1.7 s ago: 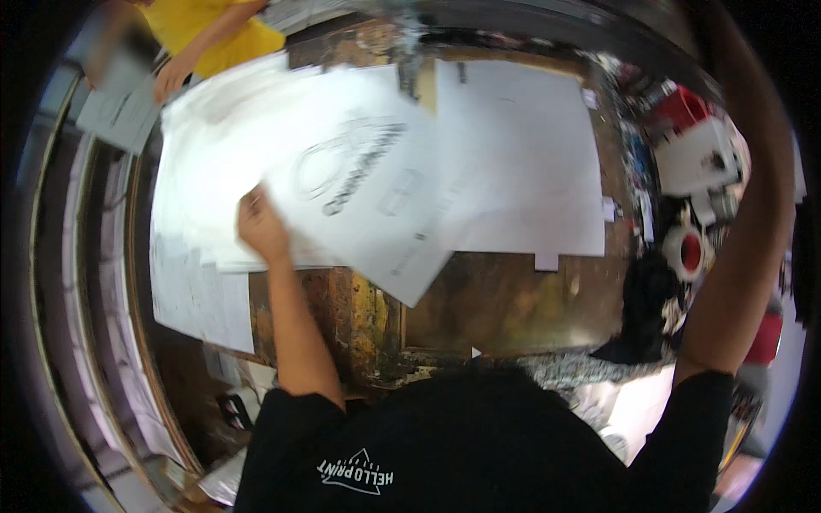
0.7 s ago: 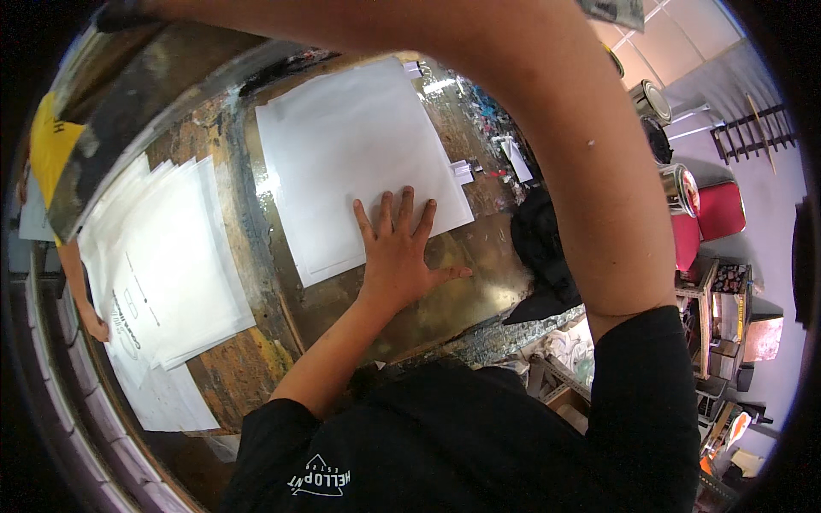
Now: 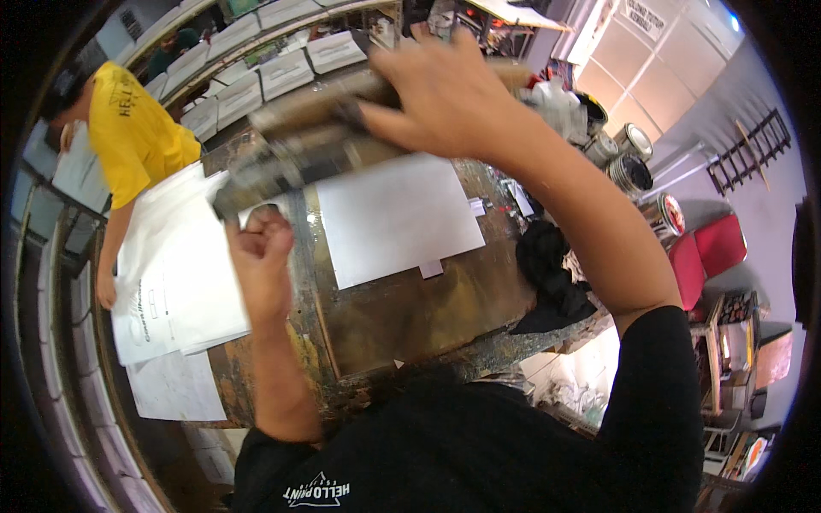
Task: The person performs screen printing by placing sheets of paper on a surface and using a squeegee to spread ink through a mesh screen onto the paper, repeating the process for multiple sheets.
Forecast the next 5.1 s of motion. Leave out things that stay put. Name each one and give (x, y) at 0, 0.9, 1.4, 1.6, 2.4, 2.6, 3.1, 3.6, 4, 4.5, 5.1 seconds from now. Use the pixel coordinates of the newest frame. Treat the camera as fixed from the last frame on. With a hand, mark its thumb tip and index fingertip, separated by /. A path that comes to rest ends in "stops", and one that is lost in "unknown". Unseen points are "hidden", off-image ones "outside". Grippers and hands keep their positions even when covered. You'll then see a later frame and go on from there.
wooden screen printing frame: (372, 141) (394, 202) (395, 197) (393, 193) (290, 77) (289, 80) (324, 111) (321, 112) (317, 93) (347, 93) (390, 192)
wooden squeegee: (385, 92) (383, 131) (424, 261) (420, 247) (320, 23) (322, 16) (360, 53) (361, 53) (358, 55) (354, 57) (427, 258)
white sheet: (398, 218) hidden hidden hidden (402, 195) (399, 189) (223, 272) (183, 278) stops
white sheet: hidden hidden hidden hidden hidden hidden hidden (319, 227) (396, 197) (398, 194) hidden
left hand: (333, 233)/(282, 199) (375, 340)/(315, 298) (370, 327)/(315, 288) (366, 315)/(311, 280) (332, 147)/(328, 141) (319, 159)/(318, 160) (172, 310)/(173, 317) (403, 305)/(368, 243) (490, 290)/(459, 225) (449, 257)/(407, 200) (373, 325)/(315, 286)
right hand: (373, 118)/(387, 78) (395, 141)/(381, 120) (427, 250)/(418, 242) (415, 265)/(421, 239) outside/(387, 23) outside/(383, 3) (372, 47)/(405, 23) (358, 48)/(397, 33) (327, 28)/(399, 57) (317, 40)/(393, 61) (442, 262)/(426, 245)

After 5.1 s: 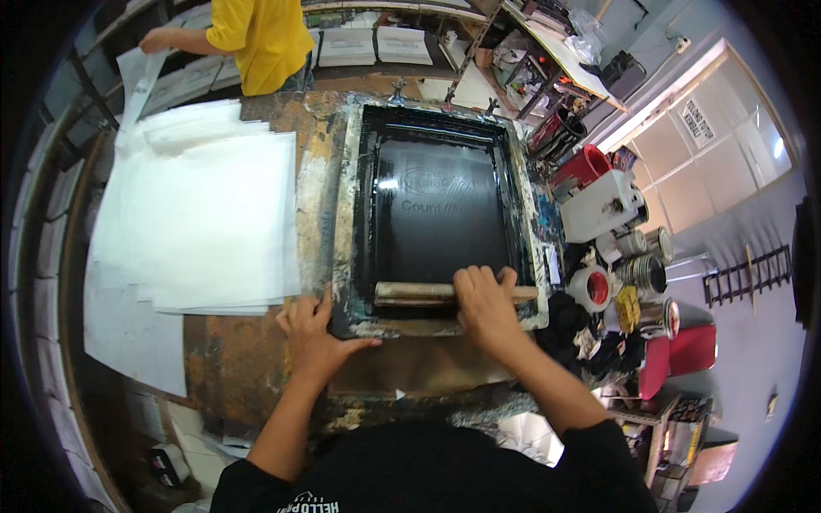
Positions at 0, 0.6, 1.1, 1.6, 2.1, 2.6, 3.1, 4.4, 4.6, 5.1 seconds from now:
wooden screen printing frame: (439, 215) (434, 216) (465, 208) (455, 59) (442, 61) (466, 124) (510, 129) (444, 225) (435, 224) (433, 228)
wooden squeegee: (455, 295) (448, 140) (485, 264) (501, 216) (519, 160) (534, 100) (519, 95) (457, 154) (445, 122) (445, 149)
white sheet: hidden hidden hidden (436, 229) (326, 222) (174, 216) stops
white sheet: hidden hidden hidden hidden hidden (221, 287) (470, 228) hidden hidden hidden
left hand: (379, 346)/(327, 287) (377, 357)/(326, 288) (381, 307)/(309, 234) (387, 155)/(382, 145) (222, 210)/(223, 211) (300, 319)/(270, 255) (490, 340)/(478, 272) (380, 352)/(324, 287) (379, 361)/(321, 295) (373, 357)/(325, 296)
right hand: (467, 302)/(460, 282) (456, 159)/(450, 129) (482, 277)/(504, 247) (538, 0)/(560, 57) (570, 41)/(572, 64) (555, 97)/(570, 73) (526, 46)/(555, 104) (469, 166)/(462, 144) (454, 125)/(445, 111) (451, 154)/(445, 140)

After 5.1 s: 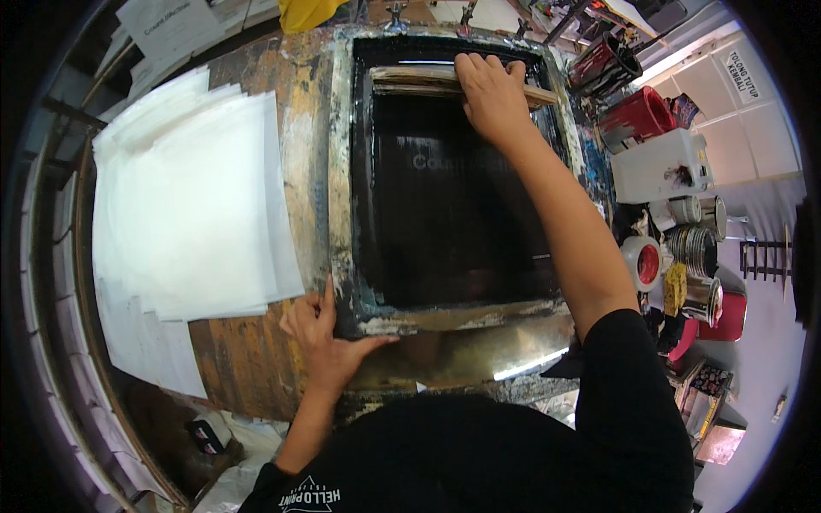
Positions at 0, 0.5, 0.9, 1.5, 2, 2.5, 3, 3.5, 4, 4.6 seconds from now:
wooden screen printing frame: (455, 186) (467, 187) (490, 191) (524, 7) (515, 50) (505, 111) (504, 67) (772, 119) (633, 114) (519, 219)
wooden squeegee: (464, 86) (486, 281) (505, 280) outside (643, 15) (646, 127) (637, 27) hidden (705, 48) (587, 166)
white sheet: hidden hidden hidden (498, 211) (398, 296) (71, 366) stops
white sheet: hidden hidden hidden hidden hidden hidden (380, 219) (502, 194) (484, 196) (475, 269)
left hand: (391, 343)/(331, 282) (393, 329)/(331, 272) (391, 320)/(330, 260) (381, 100)/(375, 90) (242, 144)/(244, 149) (232, 233)/(187, 210) (467, 319)/(450, 236) (522, 331)/(514, 250) (523, 319)/(514, 241) (469, 319)/(460, 258)
right hand: (473, 91)/(464, 74) (491, 275)/(486, 263) (513, 294)/(503, 265) unknown

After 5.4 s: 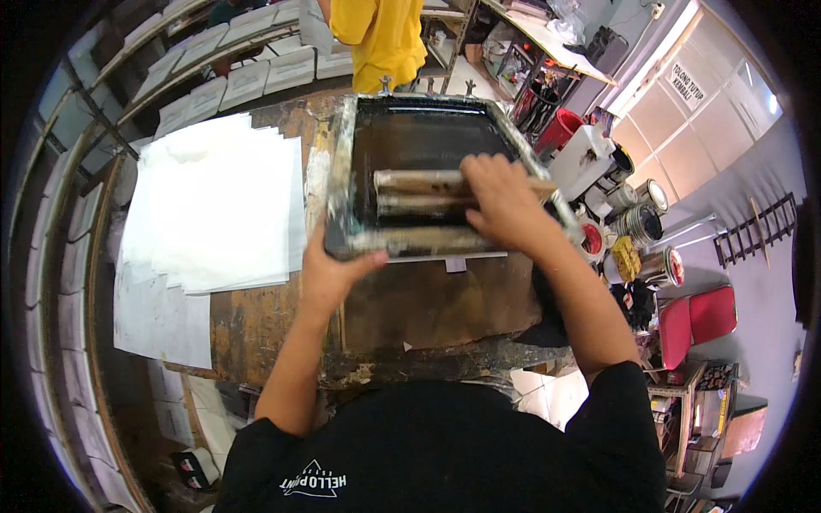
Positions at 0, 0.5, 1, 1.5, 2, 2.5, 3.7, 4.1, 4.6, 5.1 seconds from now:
wooden screen printing frame: (443, 173) (430, 190) (434, 192) (425, 141) (396, 49) (423, 83) (471, 90) (442, 135) (434, 195) (432, 200)
wooden squeegee: (462, 190) (442, 225) (442, 133) (480, 131) (480, 83) (480, 42) hidden (482, 97) (442, 120) (436, 137)
white sheet: hidden hidden hidden (436, 209) (426, 183) (257, 214) (416, 113) (416, 113) hidden hidden
left hand: (388, 257)/(344, 207) (385, 314)/(338, 261) (383, 314)/(335, 255) (365, 186)/(314, 154) (388, 134)/(383, 134) (176, 225)/(177, 232) (497, 311)/(488, 249) (392, 204)/(344, 156) (381, 312)/(335, 259) (380, 315)/(339, 262)
right hand: (471, 205)/(472, 173) (459, 233)/(448, 214) (449, 147)/(440, 119) (486, 150)/(506, 127) (505, 20)/(509, 9) (507, 46)/(520, 26) (477, 27)/(518, 66) (467, 109)/(486, 93) (448, 127)/(441, 111) (441, 139)/(435, 130)

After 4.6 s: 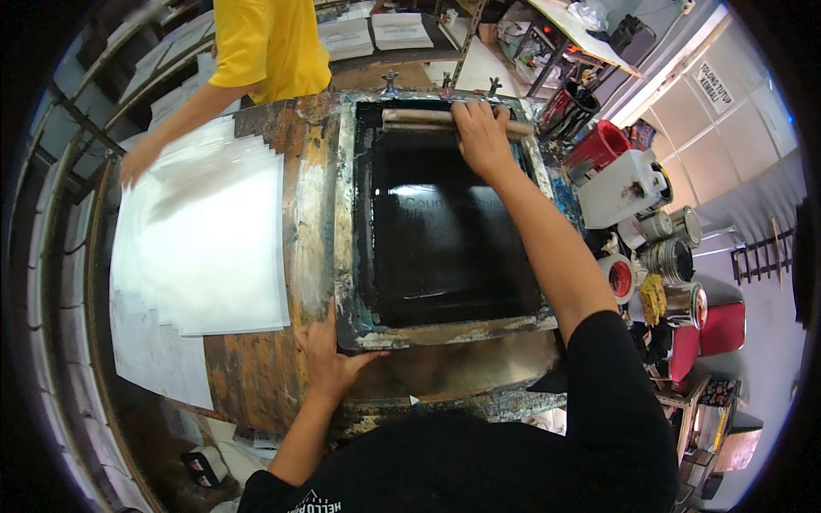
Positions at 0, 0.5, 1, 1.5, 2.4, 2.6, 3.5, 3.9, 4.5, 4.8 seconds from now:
wooden screen printing frame: (446, 221) (443, 224) (454, 223) (472, 213) (392, 68) (408, 71) (431, 123) (450, 120) (461, 221) (452, 220)
wooden squeegee: (457, 123) (449, 144) (467, 297) (509, 255) (473, 3) (494, 21) hidden hidden (481, 241) (471, 294)
white sheet: (469, 266) (469, 266) (469, 266) (469, 266) (340, 227) (231, 251) (351, 49) stops
left hand: (385, 355)/(331, 299) (383, 358)/(336, 302) (384, 347)/(339, 296) (367, 297)/(300, 237) (237, 215)/(241, 219) (151, 272)/(154, 280) (521, 338)/(506, 267) (523, 348)/(518, 280) (389, 336)/(340, 282) (390, 351)/(339, 297)
right hand: (464, 132)/(456, 113) (455, 146)/(448, 135) (476, 295)/(467, 283) (480, 270)/(510, 240) (564, 7)/outside (559, 41)/(558, 9) (483, 19)/(551, 82) (494, 2)/(568, 68) (497, 259)/(491, 219) (479, 306)/(474, 284)

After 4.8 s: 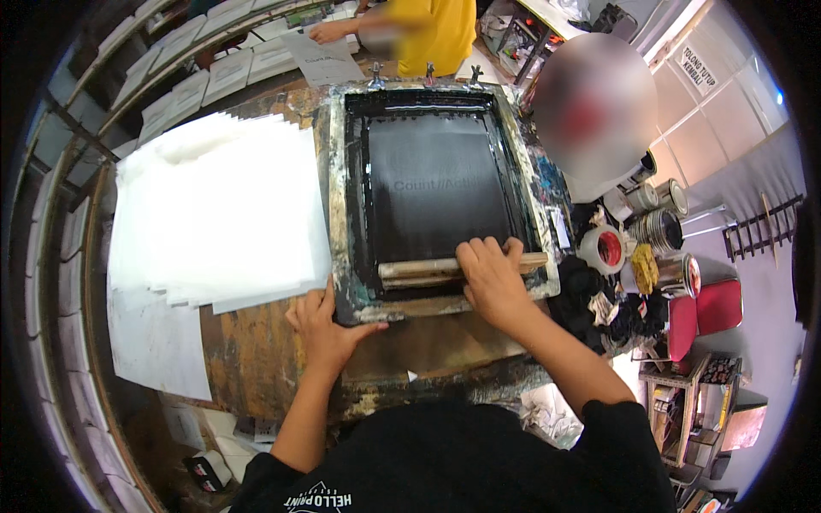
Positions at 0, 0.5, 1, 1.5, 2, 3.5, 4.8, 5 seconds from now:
wooden screen printing frame: (439, 199) (433, 196) (448, 184) (475, 99) (452, 49) (473, 76) (433, 208) (433, 207)
wooden squeegee: (462, 269) (433, 127) (475, 251) (525, 66) (509, 14) hidden (428, 107) (427, 127)
white sheet: hidden hidden hidden (434, 204) (430, 197) (286, 65) stops
left hand: (385, 331)/(332, 280) (383, 343)/(330, 292) (383, 317)/(330, 263) (352, 145)/(346, 136) (344, 131)/(335, 135) (512, 318)/(495, 247) (382, 345)/(324, 286) (381, 344)/(325, 288)
right hand: (471, 281)/(464, 258) (439, 127)/(431, 116) (481, 270)/(476, 237) (501, 68)/(538, 62) (502, 13)/(540, 10) outside/(556, 62) (434, 112)/(426, 91) (434, 132)/(424, 113)

